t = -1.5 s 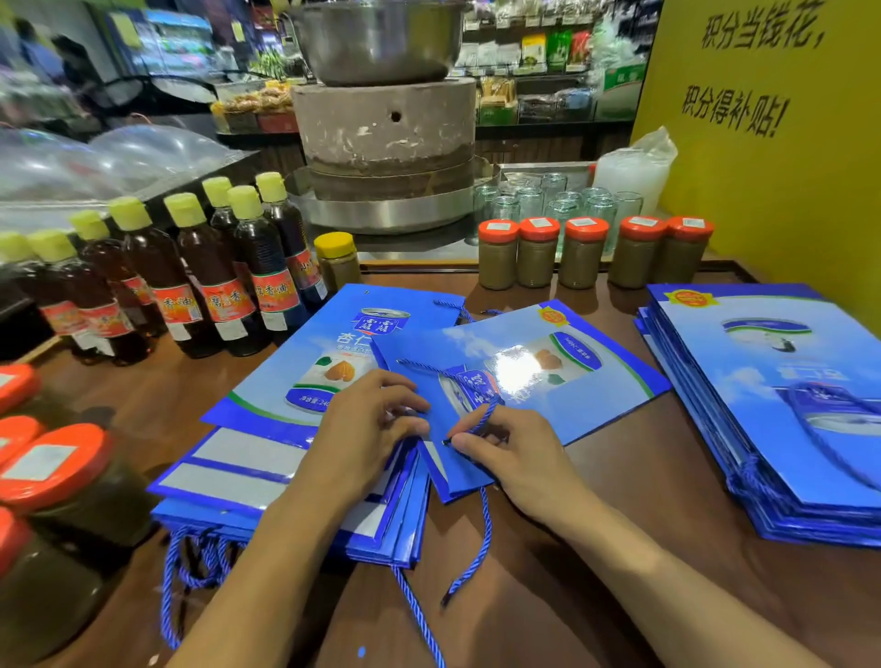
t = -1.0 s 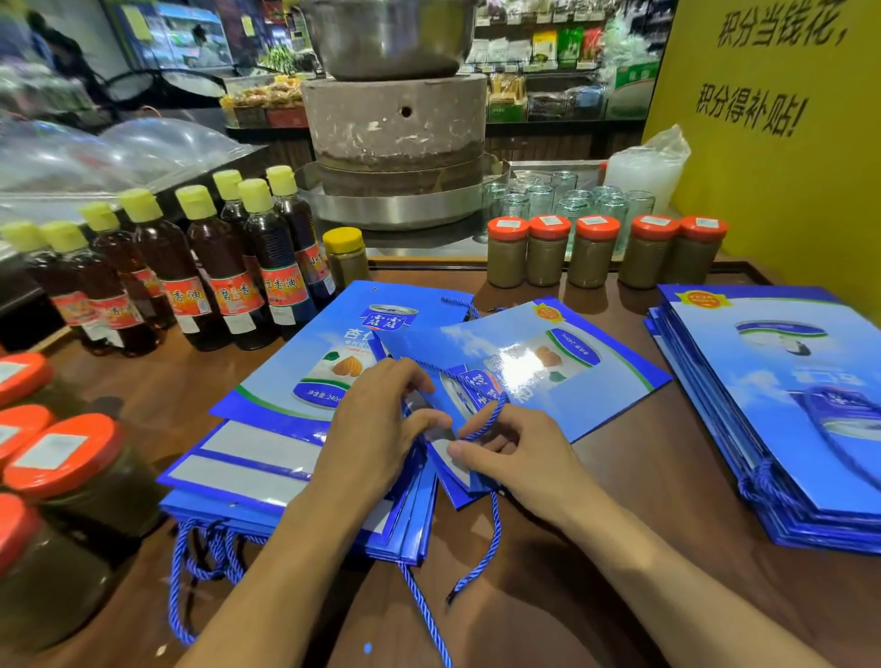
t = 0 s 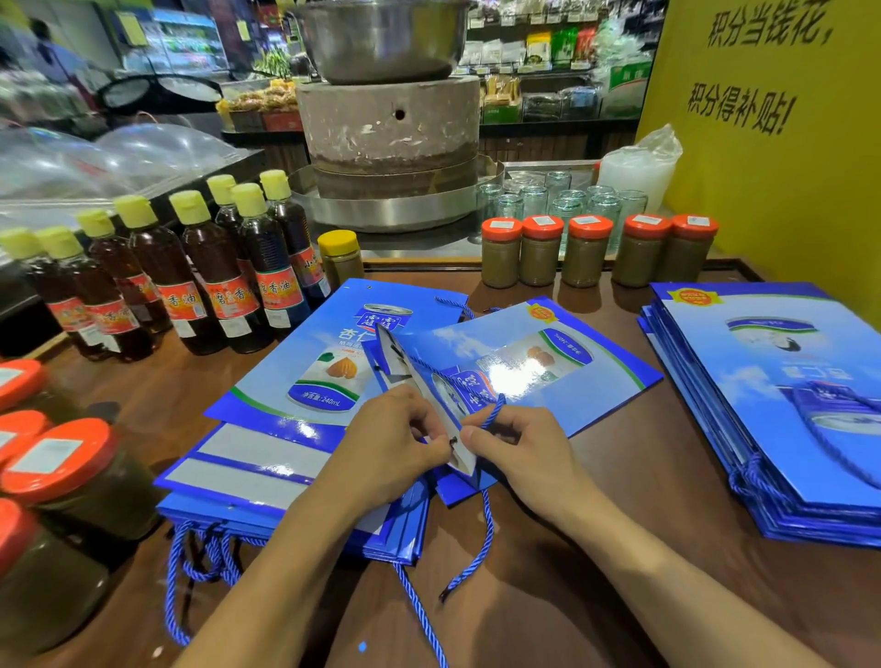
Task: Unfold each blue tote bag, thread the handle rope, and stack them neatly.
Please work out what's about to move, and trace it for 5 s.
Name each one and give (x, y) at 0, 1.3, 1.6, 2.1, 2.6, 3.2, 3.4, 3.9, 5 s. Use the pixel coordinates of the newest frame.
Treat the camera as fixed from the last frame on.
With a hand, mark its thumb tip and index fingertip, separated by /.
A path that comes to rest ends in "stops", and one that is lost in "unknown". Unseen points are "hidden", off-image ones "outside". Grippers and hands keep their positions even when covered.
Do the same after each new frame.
blue paper tote bag with rope handles: (512, 381) (512, 381) (505, 382) (501, 405) (500, 415) (507, 427) (512, 424) (538, 324) (452, 373)
left hand: (449, 438)/(441, 441) (462, 429)/(439, 460) (432, 435)/(417, 411) (374, 404)/(372, 400) (379, 371)/(359, 408) (389, 388)/(361, 349) (472, 540)/(473, 425) (423, 390)/(439, 368) (360, 388)/(359, 334)
right hand: (462, 428)/(459, 426) (478, 410)/(483, 424) (522, 367)/(527, 383) (491, 390)/(513, 413) (481, 392)/(506, 414) (518, 369)/(546, 405) (547, 384)/(585, 418) (672, 295)/(735, 265) (526, 469)/(500, 510)

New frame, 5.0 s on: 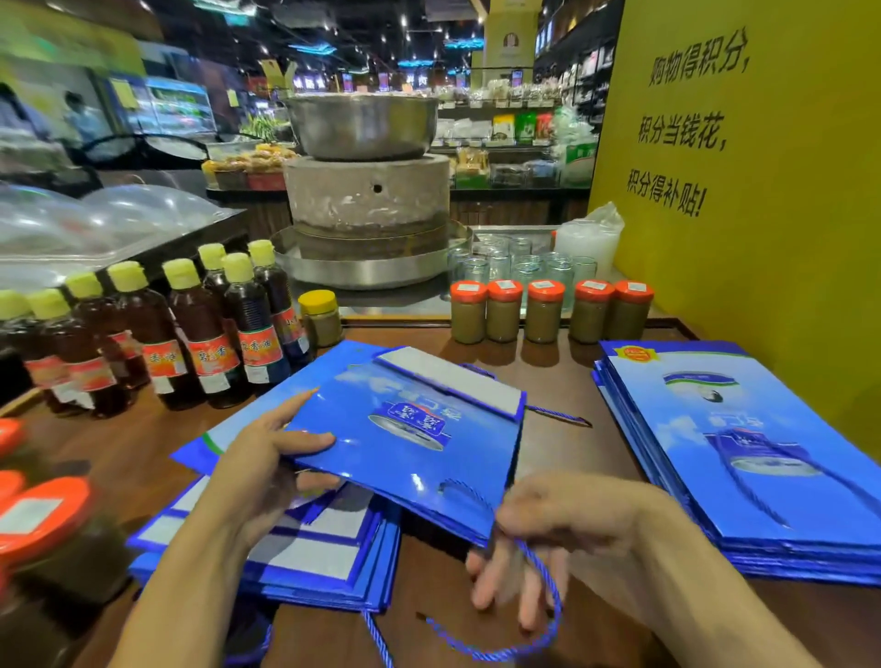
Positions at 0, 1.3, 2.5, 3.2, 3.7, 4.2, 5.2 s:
blue paper tote bag with rope handles: (420, 427) (455, 470) (493, 486) (498, 489) (501, 489) stops
left hand: (336, 442)/(336, 392) (361, 456)/(328, 415) (370, 480)/(366, 445) (383, 480)/(374, 440) (389, 471)/(379, 436) (387, 469)/(379, 432) (395, 466)/(389, 467)
right hand: (482, 514)/(463, 555) (439, 453)/(432, 455) (408, 472)/(408, 486) (407, 467)/(408, 484) (414, 459)/(415, 473) (399, 491)/(403, 463) (406, 478)/(408, 483)

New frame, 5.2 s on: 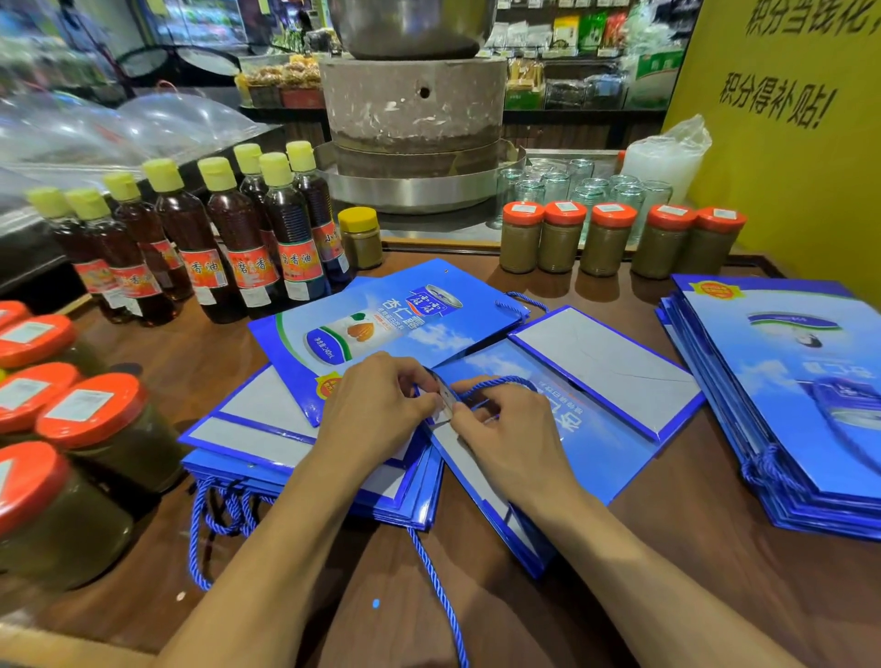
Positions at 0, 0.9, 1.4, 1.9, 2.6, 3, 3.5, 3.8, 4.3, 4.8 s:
left hand: (441, 389)/(435, 389) (433, 396)/(433, 401) (434, 393)/(438, 393) (436, 388)/(438, 395) (434, 393)/(436, 402) (442, 392)/(438, 398) (434, 394)/(440, 397) (441, 392)/(441, 398) (435, 402)/(432, 407) (434, 402)/(429, 407)
right hand: (455, 401)/(455, 407) (471, 383)/(457, 394) (472, 379)/(458, 391) (472, 378)/(460, 388) (470, 380)/(458, 392) (466, 384)/(461, 394) (465, 403)/(455, 392) (468, 400)/(453, 391) (468, 406)/(460, 408) (464, 409)/(476, 428)

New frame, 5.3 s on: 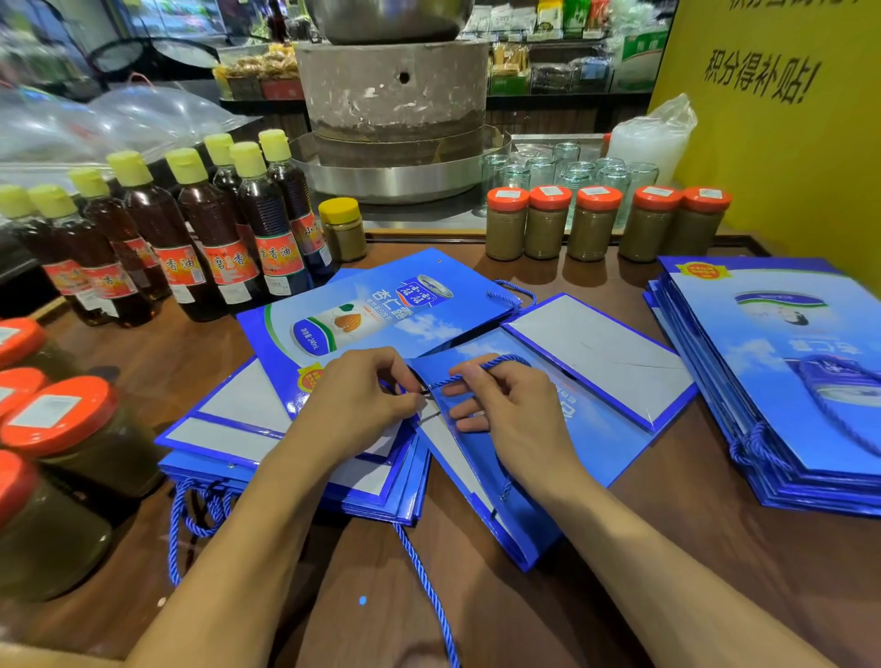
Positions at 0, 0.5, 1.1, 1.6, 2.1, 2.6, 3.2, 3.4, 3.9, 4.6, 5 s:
blue paper tote bag with rope handles: (548, 409) (541, 409) (531, 408) (533, 408) (543, 434) (559, 445) (557, 442) (559, 444) (583, 466) (613, 365) (626, 287)
left hand: (424, 396)/(413, 395) (416, 381)/(409, 388) (425, 382)/(396, 347) (424, 402)/(420, 370) (451, 457)/(426, 427) (540, 475)/(504, 456) (536, 493)/(516, 466) (530, 478)/(511, 476) (512, 660)/(527, 532) (406, 262)/(418, 239) (487, 374)/(494, 336)
right hand: (470, 365)/(457, 380) (488, 351)/(484, 392) (510, 353)/(509, 373) (550, 348)/(542, 347) (563, 453)/(614, 445) (607, 504)/(633, 448) (602, 517)/(631, 447) (618, 499)/(637, 456) (771, 560)/(730, 532) (714, 491)/(704, 458) (755, 435)/(763, 408)

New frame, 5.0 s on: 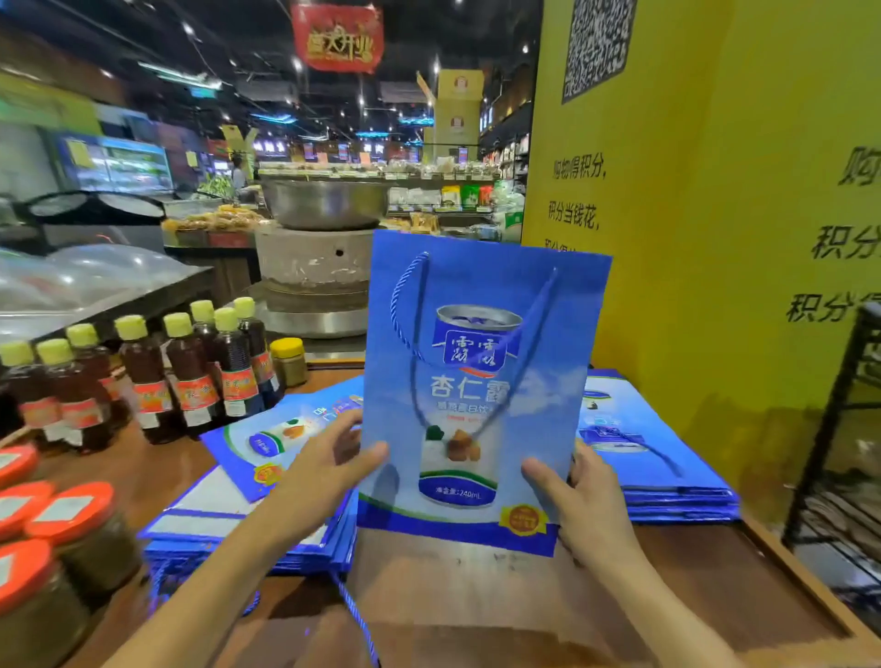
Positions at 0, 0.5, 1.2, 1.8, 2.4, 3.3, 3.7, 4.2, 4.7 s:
blue paper tote bag with rope handles: (475, 393) (584, 406) (604, 426) (605, 435) (616, 426) stops
blue paper tote bag with rope handles: (292, 430) (292, 430) (292, 430) (292, 430) (292, 430) (345, 424) (360, 453) (362, 435) (350, 432)
left hand: (386, 442)/(391, 422) (537, 444)/(527, 443) (593, 437)/(572, 420) (581, 455)/(564, 432) (499, 402)/(501, 401) (290, 477)/(305, 450) (291, 502)/(305, 484) (417, 459)/(400, 451) (370, 471)/(382, 467)
right hand: (526, 464)/(527, 449) (638, 409)/(644, 409) (666, 436)/(685, 443) (668, 438)/(678, 447) (589, 385)/(592, 404) (442, 401)/(453, 428) (450, 470)/(444, 468) (438, 468)/(425, 475) (458, 467)/(460, 477)

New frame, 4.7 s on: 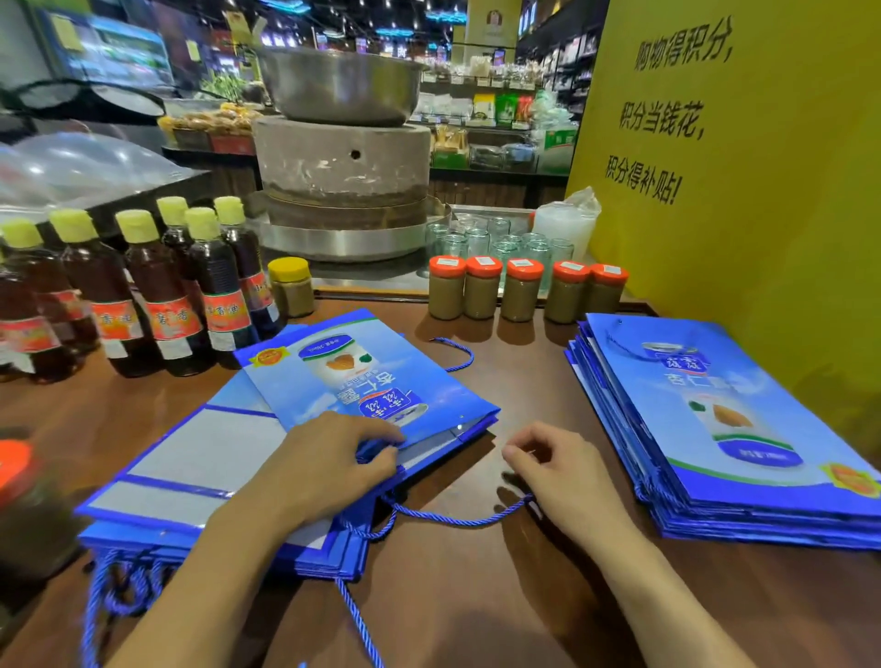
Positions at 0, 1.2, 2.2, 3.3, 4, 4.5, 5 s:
left hand: (393, 448)/(406, 436) (404, 490)/(399, 437) (442, 461)/(425, 444) (445, 467)/(434, 467) (446, 482)/(438, 474) (438, 462)/(436, 464) (433, 441)/(432, 440)
right hand: (509, 447)/(512, 461) (502, 359)/(526, 393) (493, 425)/(500, 423) (469, 442)/(463, 449) (467, 449)/(462, 456) (467, 437)/(462, 440) (459, 464)/(462, 433)

